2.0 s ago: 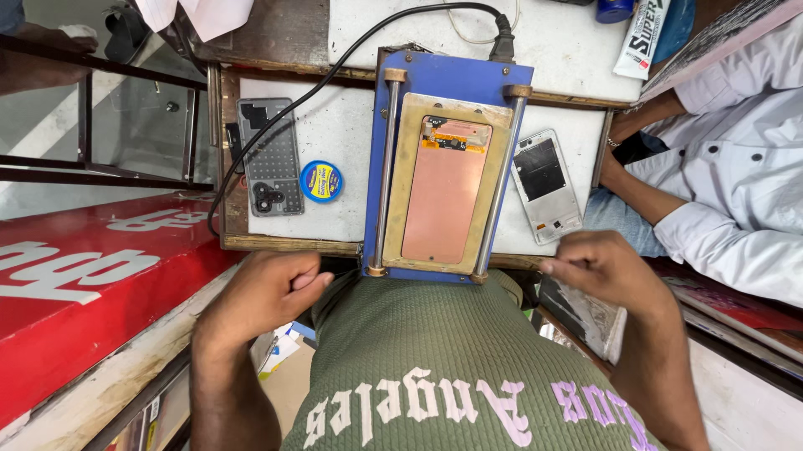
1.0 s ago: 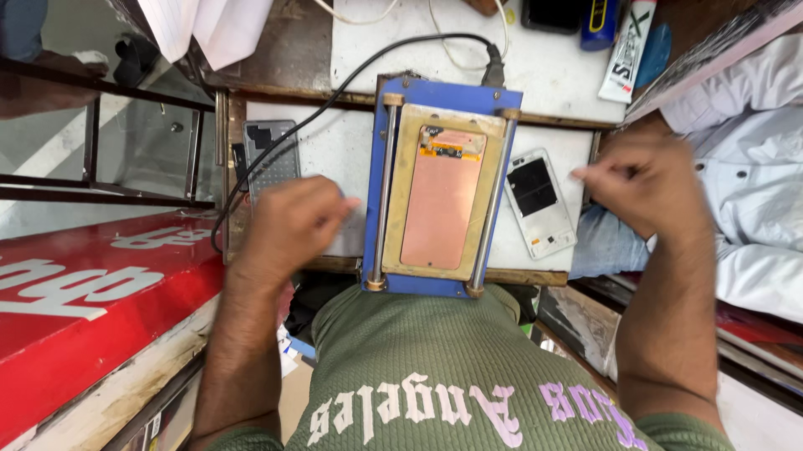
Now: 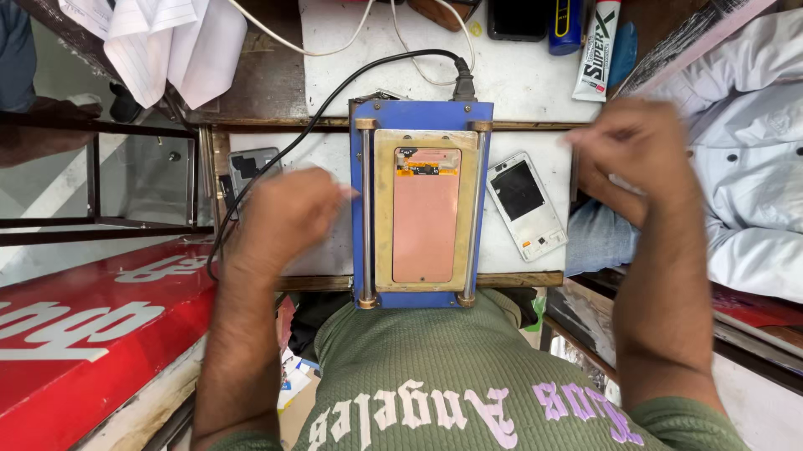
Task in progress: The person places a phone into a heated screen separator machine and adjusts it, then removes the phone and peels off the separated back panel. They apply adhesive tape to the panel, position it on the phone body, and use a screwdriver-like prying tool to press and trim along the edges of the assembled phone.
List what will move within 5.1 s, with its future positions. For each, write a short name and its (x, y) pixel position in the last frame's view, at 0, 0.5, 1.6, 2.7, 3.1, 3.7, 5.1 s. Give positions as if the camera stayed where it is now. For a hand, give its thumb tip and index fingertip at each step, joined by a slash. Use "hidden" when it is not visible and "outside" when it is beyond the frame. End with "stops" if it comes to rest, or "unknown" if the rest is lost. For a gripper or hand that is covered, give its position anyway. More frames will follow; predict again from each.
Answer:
left hand: (349, 196)/(319, 201) (350, 198)/(335, 200) (248, 150)/(213, 180) (281, 180)/(247, 205) (263, 252)/(232, 279) (297, 307)/(264, 326) (322, 261)/(319, 249)
right hand: (562, 143)/(578, 154) (587, 118)/(601, 133) (526, 162)/(542, 165) (529, 193)/(559, 204) (523, 239)/(543, 247) (618, 187)/(602, 200) (524, 262)/(544, 264)

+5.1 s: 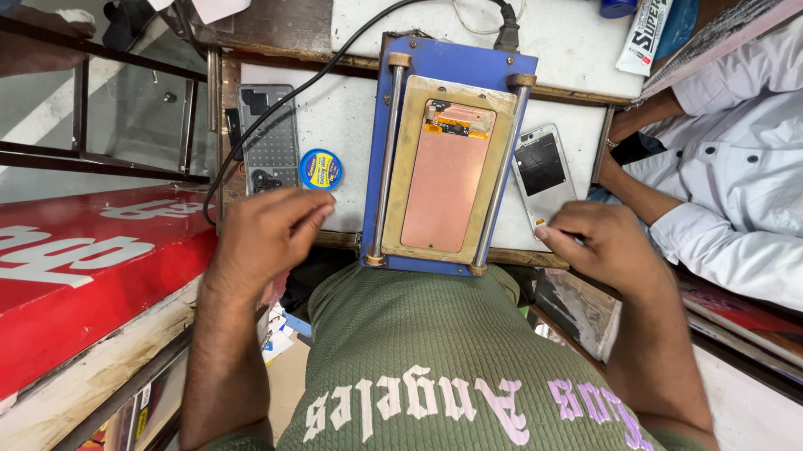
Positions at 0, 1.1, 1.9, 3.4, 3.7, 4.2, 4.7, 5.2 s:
left hand: (332, 210)/(330, 197) (278, 122)/(269, 113) (245, 134)/(234, 128) (351, 83)/(337, 71) (335, 106)/(322, 97) (305, 46)/(293, 44) (306, 14)/(288, 15) (290, 66)/(279, 65)
right hand: (542, 236)/(561, 240) (533, 137)/(558, 141) (503, 122)/(532, 120) (587, 106)/(608, 118) (579, 100)/(602, 114) (557, 67)/(584, 73) (569, 55)/(602, 66) (698, 65)/(710, 86)

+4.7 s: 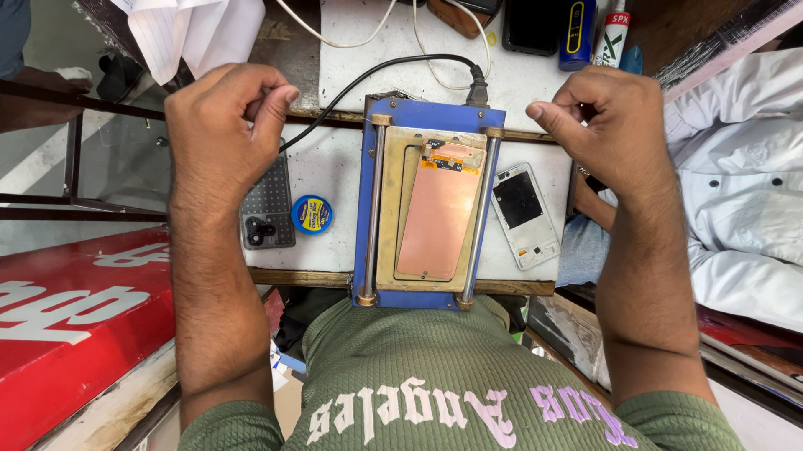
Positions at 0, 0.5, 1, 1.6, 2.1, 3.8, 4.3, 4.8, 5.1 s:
left hand: (296, 86)/(280, 87) (283, 140)/(273, 140) (211, 233)/(191, 213) (333, 253)/(320, 226) (332, 243)/(322, 221) (282, 370)/(279, 362) (282, 274)/(275, 257) (293, 337)/(303, 319) (176, 404)/(170, 372)
right hand: (533, 110)/(562, 118) (642, 119)/(655, 136) (642, 206)/(640, 192) (455, 166)/(447, 144) (438, 177)/(426, 164) unknown

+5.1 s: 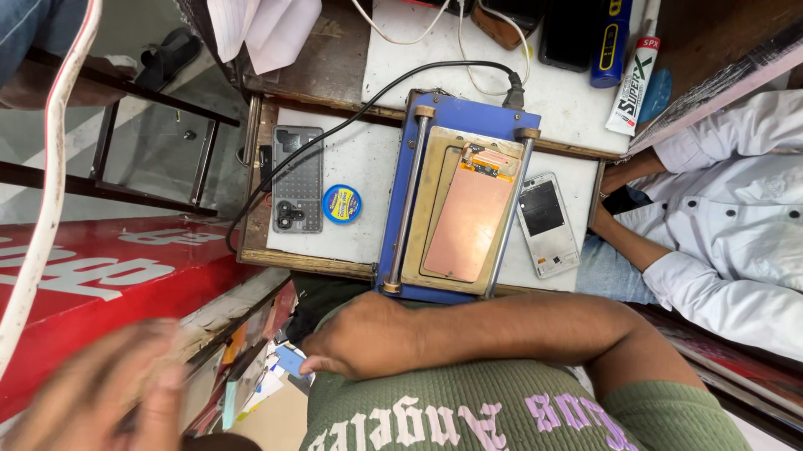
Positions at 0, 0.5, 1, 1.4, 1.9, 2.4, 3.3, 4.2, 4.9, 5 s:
blue cutting wire spool with yellow label: (341, 204) (341, 204) (358, 215) (370, 227) (446, 204) (497, 197) (494, 173) (356, 225) (317, 224) (320, 233)
left hand: (211, 357)/(209, 325) (307, 283)/(305, 264) (363, 227)/(355, 208) (381, 232)/(370, 203) (419, 211)/(467, 171) (471, 212)/(477, 164) (474, 187)/(489, 163) (364, 234)/(367, 196) (329, 212)/(336, 201) (331, 221)/(337, 210)
right hand: (316, 374)/(316, 364) (327, 364)/(318, 354) (414, 291)/(400, 256) (465, 264)/(453, 280) (485, 228)/(492, 178) (507, 193)/(512, 173) (518, 214)/(552, 183) (613, 218)/(612, 201) (513, 119)/(538, 129) (510, 122)/(538, 132)

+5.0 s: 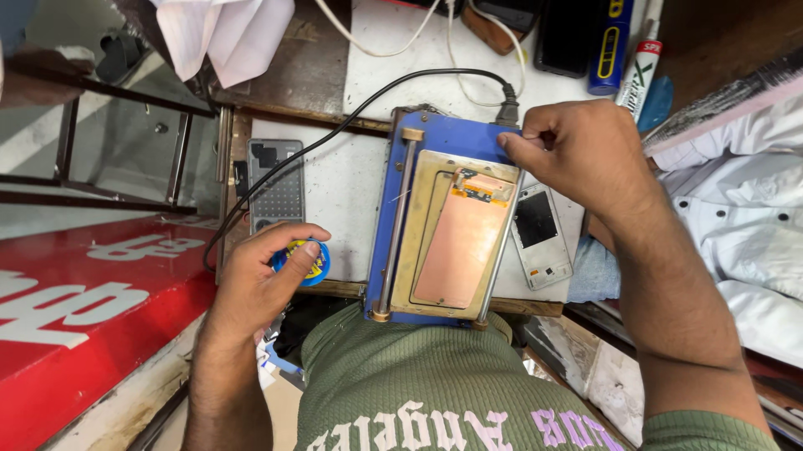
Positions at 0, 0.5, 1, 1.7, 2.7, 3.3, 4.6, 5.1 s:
blue cutting wire spool with yellow label: (302, 261) (307, 264) (315, 217) (354, 200) (300, 224) (295, 228) (292, 337) (327, 336)
left hand: (314, 249)/(320, 236) (320, 256)/(327, 241) (329, 206)/(336, 193) (373, 194)/(374, 180) (321, 211)/(323, 203) (319, 214)/(320, 207) (311, 328)/(317, 313) (348, 330)/(351, 313)
right hand: (505, 141)/(533, 151) (509, 154)/(537, 162) (544, 185)/(568, 202) (580, 216)/(595, 244) (542, 219)/(559, 238) (535, 259)/(563, 286) (538, 306)/(574, 314) (604, 279)/(598, 301)

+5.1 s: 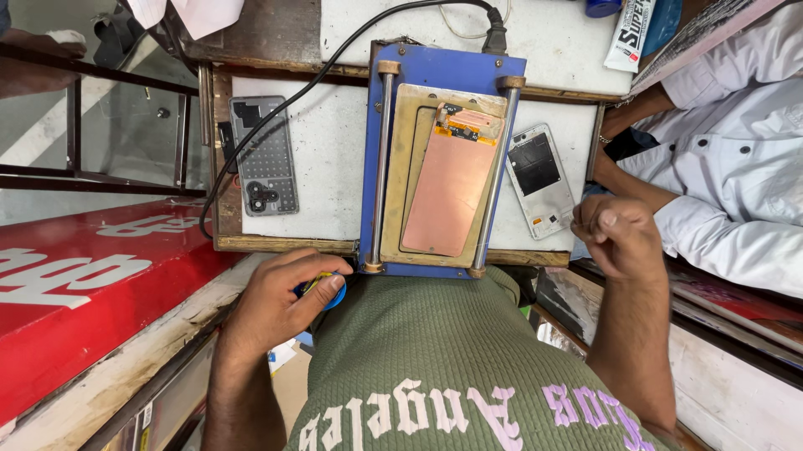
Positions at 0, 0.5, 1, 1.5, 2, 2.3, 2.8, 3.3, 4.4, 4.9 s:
copper-backed phone display panel: (450, 183) (450, 183) (447, 183) (448, 186) (430, 181) (472, 130) (564, 50) (664, 65) (601, 138) (395, 268)
blue cutting wire spool with yellow label: (321, 289) (310, 289) (300, 292) (297, 307) (248, 291) (223, 287) (113, 272) hidden (337, 185) (344, 185)
left hand: (341, 282)/(344, 267) (329, 278)/(329, 266) (320, 282)/(321, 267) (315, 294)/(312, 281) (297, 267)/(279, 251) (441, 268)/(428, 237) (274, 300)/(234, 250) (218, 397)/(219, 379) (338, 183)/(331, 153) (385, 343)/(435, 230)
right hand: (609, 217)/(605, 243) (605, 220)/(609, 245) (608, 231)/(612, 254) (627, 234)/(623, 252) (490, 201)/(534, 160) (467, 154)/(490, 120) (563, 92)/(577, 91) (643, 103)/(665, 60) (583, 179)/(630, 102) (430, 299)/(418, 166)

